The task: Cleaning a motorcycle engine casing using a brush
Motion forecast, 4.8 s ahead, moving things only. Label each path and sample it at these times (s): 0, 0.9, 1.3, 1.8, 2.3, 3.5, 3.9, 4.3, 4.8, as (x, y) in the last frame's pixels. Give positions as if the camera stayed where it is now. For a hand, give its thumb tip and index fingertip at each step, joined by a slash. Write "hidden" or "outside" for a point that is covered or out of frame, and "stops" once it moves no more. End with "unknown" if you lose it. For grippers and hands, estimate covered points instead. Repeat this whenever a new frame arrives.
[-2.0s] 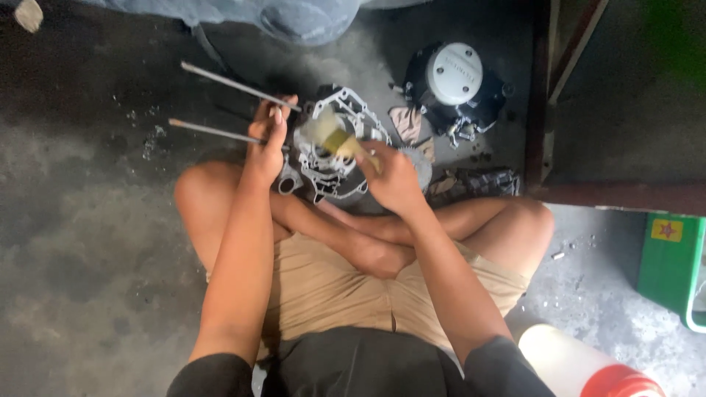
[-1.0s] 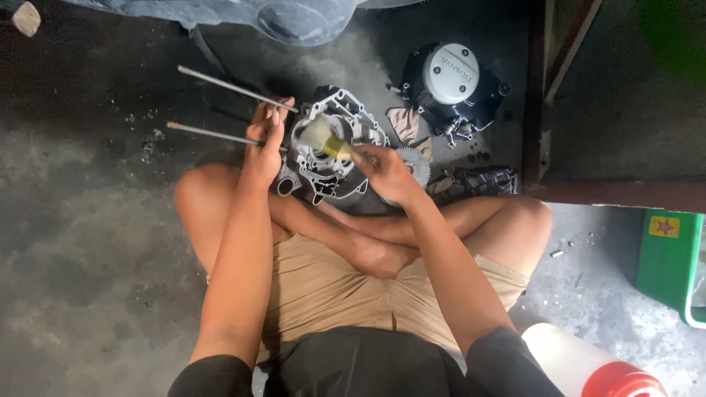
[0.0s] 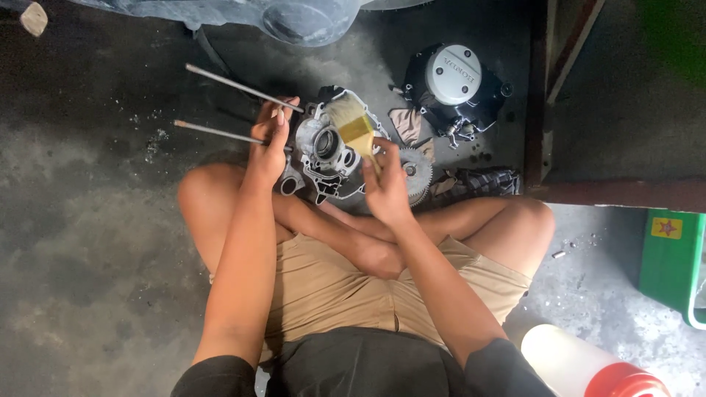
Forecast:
wooden-handled paintbrush: (356, 131) (336, 136) (353, 149) (335, 134) (331, 137) (331, 138) (330, 154) (339, 150) (334, 142)
right hand: (369, 161)/(374, 139) (346, 162)/(343, 152) (359, 179)/(363, 162) (337, 162)/(354, 142) (335, 167)/(346, 145) (337, 165)/(346, 142) (345, 186)/(346, 156) (351, 182)/(357, 153) (337, 175)/(352, 146)

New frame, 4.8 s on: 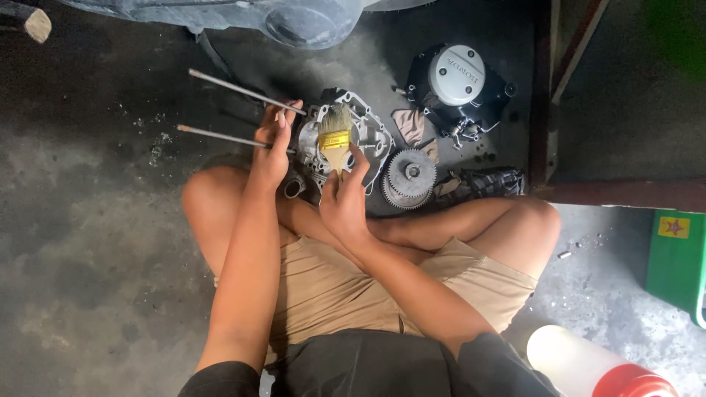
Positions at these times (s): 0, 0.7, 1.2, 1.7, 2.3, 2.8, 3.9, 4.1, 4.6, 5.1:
wooden-handled paintbrush: (334, 142) (328, 136) (322, 156) (336, 152) (350, 129) (348, 123) (349, 158) (351, 156) (352, 140) (359, 152)
right hand: (338, 175)/(353, 145) (322, 165)/(343, 142) (332, 191)/(342, 161) (354, 180)/(351, 153) (372, 147)/(370, 131) (366, 143)/(368, 128) (374, 166)/(370, 158) (375, 169)/(370, 154) (378, 156)/(372, 147) (378, 167)/(374, 162)

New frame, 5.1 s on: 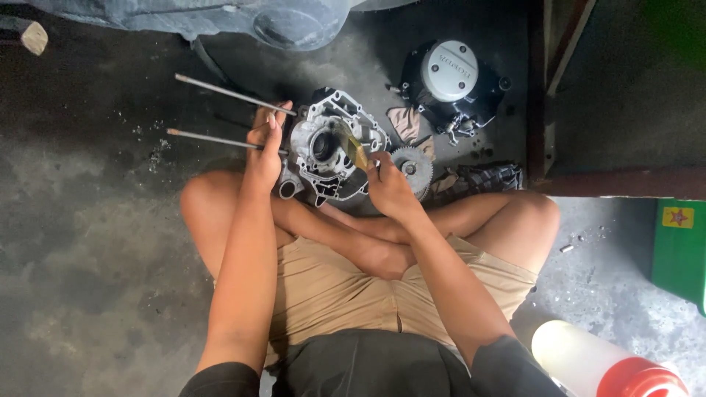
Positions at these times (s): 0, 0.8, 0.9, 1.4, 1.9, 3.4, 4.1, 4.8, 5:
wooden-handled paintbrush: (354, 149) (350, 149) (351, 156) (358, 172) (351, 146) (377, 165) (384, 156) (407, 147) (404, 147)
silver engine casing with long studs: (331, 146) (330, 147) (330, 147) (329, 147) (331, 147) (377, 143) (391, 145) (396, 143) (396, 142)
left hand: (274, 121)/(294, 104) (276, 124)/(293, 107) (275, 122)/(293, 108) (275, 123)/(292, 107) (282, 125)/(295, 106) (340, 95)/(366, 92) (379, 94)/(395, 92) (396, 92)/(405, 94) (396, 95)/(404, 96)
right hand: (373, 163)/(370, 158) (364, 178)/(364, 167) (362, 182)/(361, 174) (372, 190)/(367, 186) (365, 172)/(364, 163) (393, 190)/(385, 179) (395, 181)/(387, 177) (407, 177)/(409, 172) (409, 176)/(410, 170)

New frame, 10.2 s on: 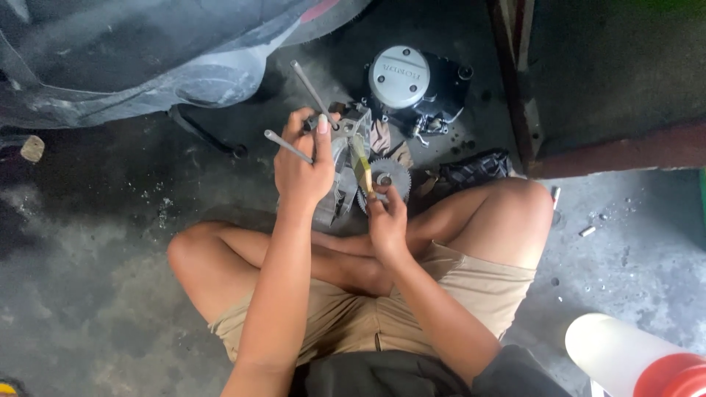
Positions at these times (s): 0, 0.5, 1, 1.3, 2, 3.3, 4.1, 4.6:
wooden-handled paintbrush: (363, 168) (364, 178) (367, 165) (366, 167) (384, 161) (387, 170) (377, 176) (387, 178)
silver engine casing with long studs: (339, 164) (340, 168) (340, 167) (340, 165) (341, 167) (346, 177) (335, 184) (325, 188)
left hand: (324, 122)/(341, 121) (324, 124)/(341, 123) (325, 125)/(341, 126) (324, 127)/(340, 125) (317, 126)/(341, 120) (338, 143)/(350, 112) (317, 168)/(340, 130) (309, 184)/(331, 151)
right hand: (373, 195)/(369, 191) (375, 199)/(370, 196) (376, 194)/(373, 182) (377, 202)/(374, 189) (395, 196)/(394, 183) (405, 202)/(407, 193) (398, 208)/(395, 197) (409, 212)/(407, 195)

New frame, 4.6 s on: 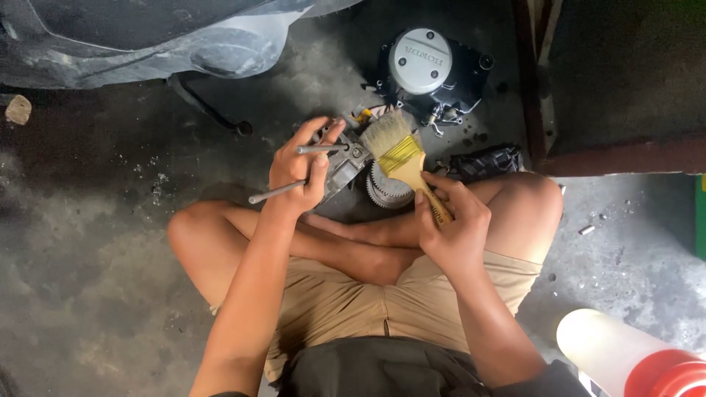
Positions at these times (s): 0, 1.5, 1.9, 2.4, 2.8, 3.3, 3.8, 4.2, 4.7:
wooden-handled paintbrush: (402, 158) (449, 131) (448, 129) (483, 138) (470, 141) (457, 146) (477, 147) (460, 145) (425, 152)
silver engine casing with long studs: (336, 163) (364, 151) (368, 144) (365, 155) (349, 161) (341, 169) (317, 167) (288, 170) (301, 175)
left hand: (320, 158)/(344, 125) (378, 131)/(379, 115) (366, 134)/(375, 107) (338, 153)/(361, 109) (339, 142)/(346, 101) (343, 130)/(345, 115) (284, 137)/(290, 138) (253, 152)/(250, 153) (276, 147)/(292, 146)
right hand: (421, 194)/(421, 176) (432, 169)/(440, 165) (430, 168)/(440, 171) (460, 171)/(469, 177) (451, 176)/(457, 177) (440, 180)/(443, 174) (454, 184)/(459, 172) (442, 183)/(449, 181) (415, 184)/(421, 182)

